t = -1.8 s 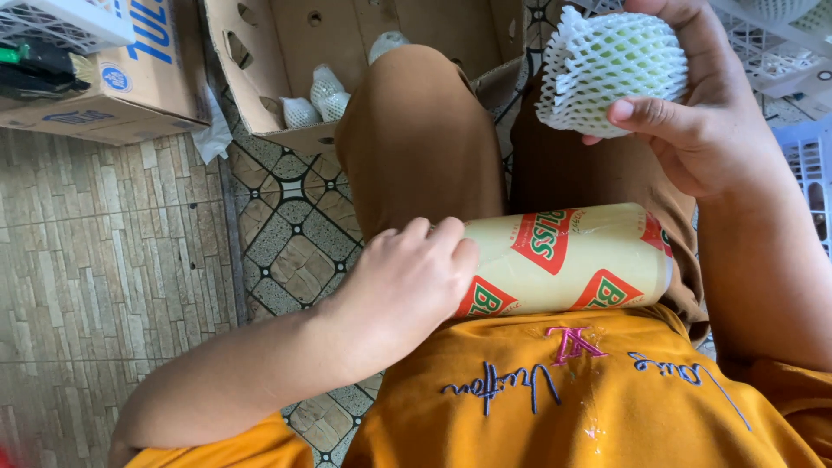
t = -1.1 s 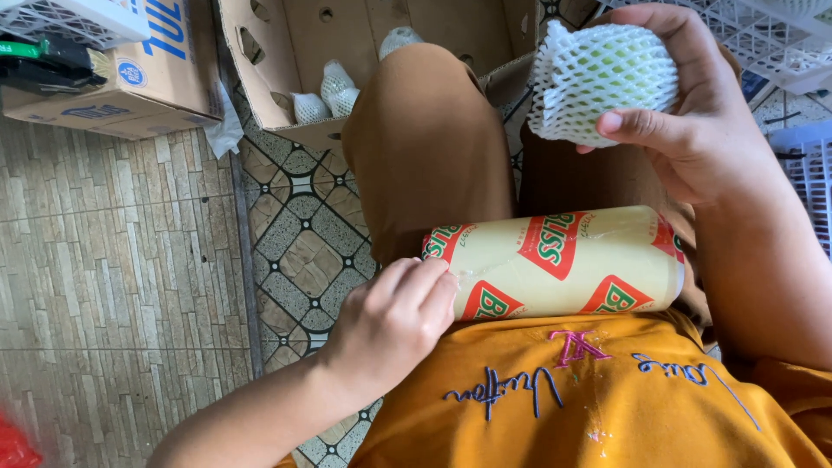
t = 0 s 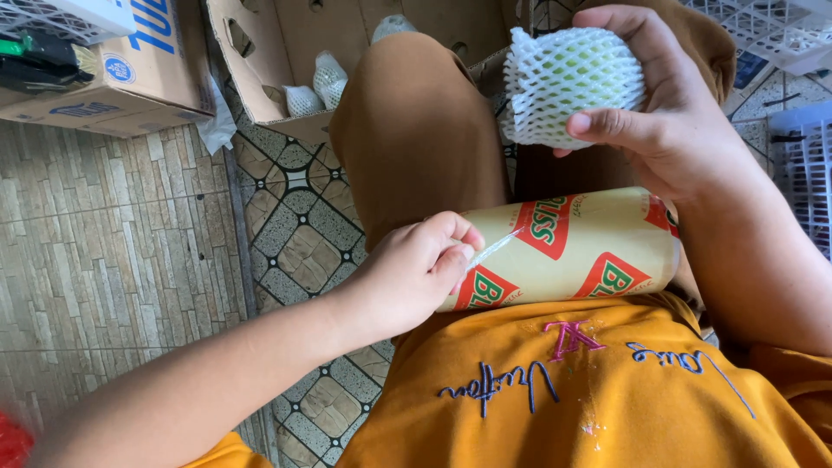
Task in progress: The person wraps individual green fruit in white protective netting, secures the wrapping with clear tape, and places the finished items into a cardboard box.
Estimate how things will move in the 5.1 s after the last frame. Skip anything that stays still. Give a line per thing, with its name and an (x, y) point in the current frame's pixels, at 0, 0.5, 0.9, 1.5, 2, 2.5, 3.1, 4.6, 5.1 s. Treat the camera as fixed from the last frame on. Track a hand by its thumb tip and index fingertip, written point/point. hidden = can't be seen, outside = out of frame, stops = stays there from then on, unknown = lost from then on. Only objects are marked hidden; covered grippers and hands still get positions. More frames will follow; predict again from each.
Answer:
green fruit in white foam net: (575, 87) (562, 109) (557, 113) (552, 144) (545, 178) (567, 184) (574, 171) (576, 217) (539, 228)
left hand: (462, 248)/(470, 252) (516, 251)/(494, 256) (538, 236)/(504, 252) (578, 271)/(561, 274) (577, 280)/(578, 256) (559, 231)/(566, 243) (560, 193)/(556, 200) (556, 193)/(540, 177) (546, 219)/(546, 156)
right hand: (573, 131)/(585, 30) (559, 149)/(566, 53) (557, 151)/(557, 60) (587, 170)/(547, 92) (558, 230)/(534, 137) (578, 222)/(549, 152) (631, 222)/(623, 229) (621, 174)/(614, 166) (527, 275)/(528, 226)

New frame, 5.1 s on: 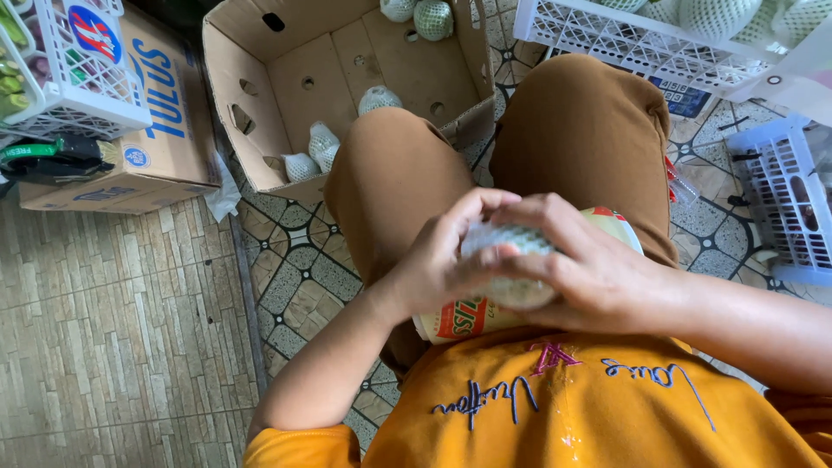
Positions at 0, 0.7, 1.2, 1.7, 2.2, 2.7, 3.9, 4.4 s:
green fruit in white foam net: (510, 264) (541, 248) (509, 228) (487, 228) (479, 218) (478, 206) (483, 188) (468, 174)
clear and red utility knife: (680, 185) (680, 185) (680, 185) (680, 185) (679, 175) (715, 198) (536, 324) (721, 159)
left hand: (509, 257)/(511, 200) (562, 331)/(535, 215) (537, 278)/(505, 191) (515, 239)/(520, 209) (493, 196)/(510, 200) (476, 154)/(502, 179) (476, 154)/(508, 165) (432, 105)/(503, 124)
right hand: (507, 307)/(499, 263) (520, 241)/(487, 218) (563, 283)/(507, 192) (720, 52)/(704, 41) (678, 193)/(678, 169) (742, 207)/(729, 170) (581, 332)/(525, 316) (749, 204)/(736, 145)

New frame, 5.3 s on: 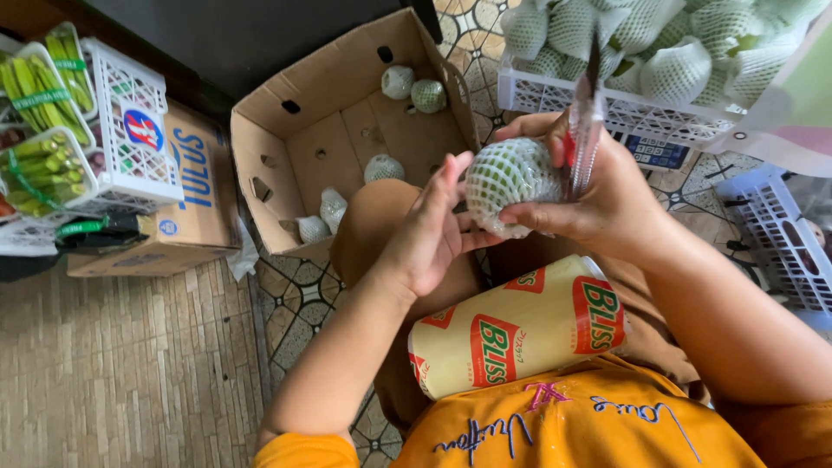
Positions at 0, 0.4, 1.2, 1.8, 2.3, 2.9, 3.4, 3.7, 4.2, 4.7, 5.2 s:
green fruit in white foam net: (512, 186) (384, 118) (377, 185) (448, 134) stops
green fruit in white foam net: hidden hidden (684, 62) outside (474, 121) (487, 154) (468, 151) (469, 154) (477, 155) (478, 139) (485, 136)
clear and red utility knife: (585, 120) (665, 109) (665, 150) (664, 184) hidden hidden hidden hidden hidden hidden hidden
left hand: (455, 168)/(495, 168) (383, 98)/(379, 79) (389, 201)/(368, 170) (351, 119)/(339, 111) (421, 98)/(463, 91) (444, 131)/(461, 141) (422, 125)/(468, 124) (423, 125)/(481, 147) (440, 126)/(490, 147) (444, 130)/(451, 128) (453, 134)/(462, 107)
right hand: (506, 221)/(510, 143) (643, 139)/(654, 136) (648, 89)/(665, 59) outside (491, 145)/(496, 87) (477, 182)/(484, 108) (476, 184)/(474, 112) (500, 151)/(505, 122) (528, 124)/(504, 112) (504, 139)/(514, 117) (483, 160)/(492, 118)

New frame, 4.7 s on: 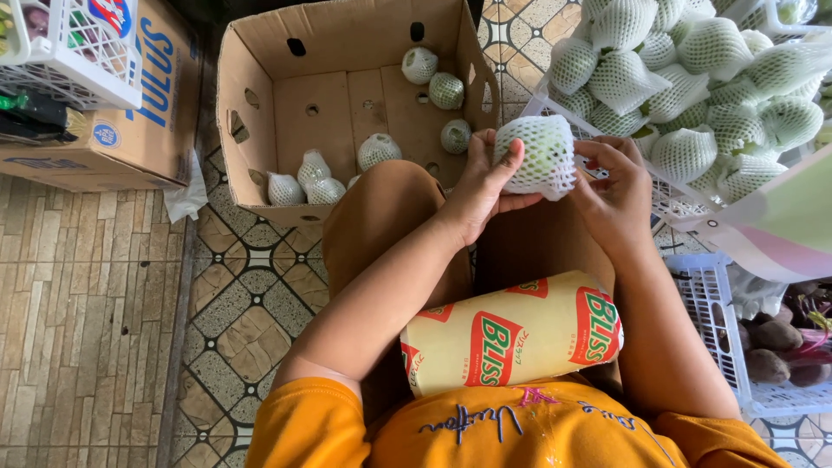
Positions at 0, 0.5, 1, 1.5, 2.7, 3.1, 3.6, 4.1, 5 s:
green fruit in white foam net: (536, 156) (553, 156) (545, 163) (598, 186) (618, 243) (618, 243) (619, 242) (613, 246) (569, 265)
yellow Bliss cling film roll: (511, 335) (511, 335) (511, 335) (511, 335) (507, 359) (504, 358) (508, 361) (510, 359) (520, 359)
left hand: (513, 137)/(505, 135) (531, 144)/(530, 119) (549, 172)/(539, 141) (572, 337)/(539, 220) (543, 363)/(538, 363) (530, 353)/(549, 360) (564, 368)/(546, 343) (542, 343)/(548, 353) (519, 375)/(513, 375)
right hand: (566, 165)/(576, 146) (551, 180)/(561, 140) (587, 164)/(581, 135) (598, 226)/(608, 149) (637, 271)/(623, 201) (632, 267)/(623, 201) (635, 268)/(624, 199) (631, 270)/(616, 198) (586, 282)/(563, 218)

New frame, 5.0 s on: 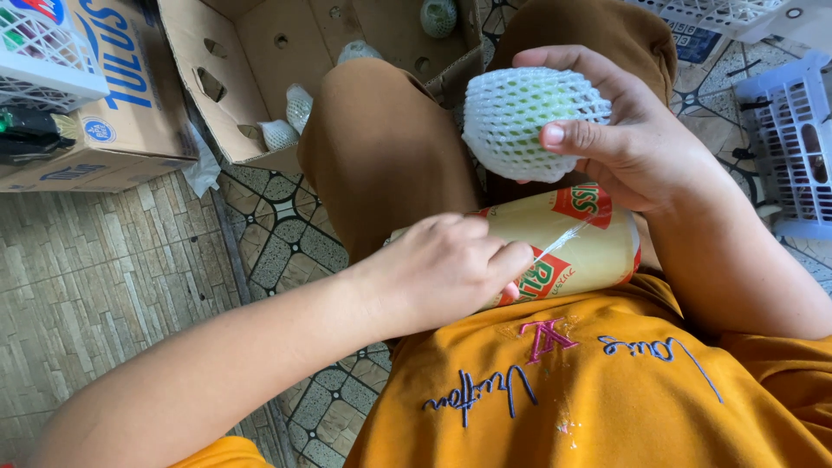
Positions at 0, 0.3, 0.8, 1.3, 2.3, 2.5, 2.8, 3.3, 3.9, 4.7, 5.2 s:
green fruit in white foam net: (533, 122) (521, 145) (525, 191) (547, 213) (564, 210) (550, 195) (550, 236) (557, 219) (536, 221) (540, 223) (571, 272)
yellow Bliss cling film roll: (515, 247) (510, 248) (538, 260) (552, 252) (552, 252) (562, 248) (559, 257) (555, 250) stops
left hand: (507, 263)/(496, 265) (525, 281)/(502, 273) (577, 338)/(589, 311) (574, 245)/(566, 215) (532, 222)/(553, 217) (562, 281)/(575, 306) (579, 333)/(583, 359) (554, 168)/(538, 175) (541, 164)/(530, 176) (542, 241)/(534, 153) (554, 374)/(580, 226)
right hand: (549, 137)/(522, 64) (540, 162)/(504, 94) (557, 225)/(497, 153) (590, 232)/(519, 177) (550, 163)/(490, 156) (546, 174)/(491, 169) (548, 249)/(489, 194) (615, 189)/(554, 175) (591, 173)/(571, 149) (527, 278)/(508, 210) (540, 330)/(539, 252)

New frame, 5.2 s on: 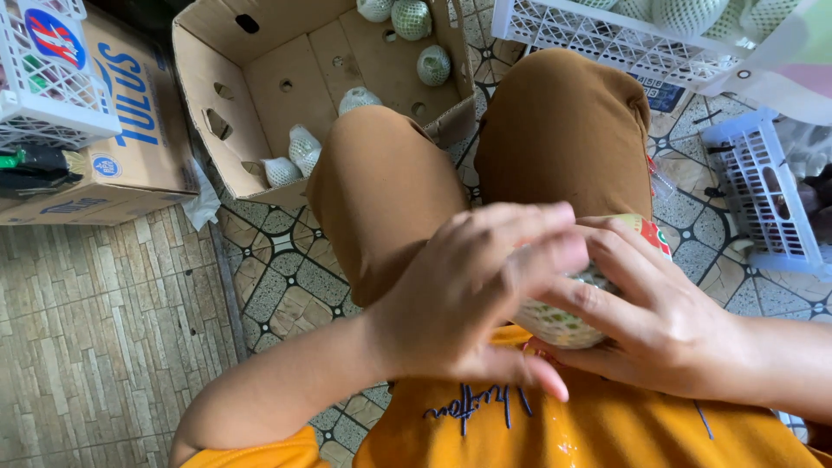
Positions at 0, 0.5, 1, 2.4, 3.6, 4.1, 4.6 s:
green fruit in white foam net: (567, 296) (568, 296) (555, 263) (488, 197) (509, 209) (506, 186) (482, 84)
clear and red utility knife: (659, 177) (659, 177) (659, 177) (641, 294) (494, 321) (745, 124) hidden
left hand: (557, 392)/(574, 253) (574, 306)/(587, 239) (571, 311)/(552, 229) (495, 163)/(519, 183) (535, 203)/(523, 195) (485, 131)/(533, 133) (429, 44)/(485, 49)
right hand: (540, 352)/(537, 277) (558, 293)/(509, 247) (596, 208)/(575, 202) (693, 325)/(654, 279) (562, 325)/(500, 302) (729, 141)/(714, 124) (677, 80)/(703, 49)

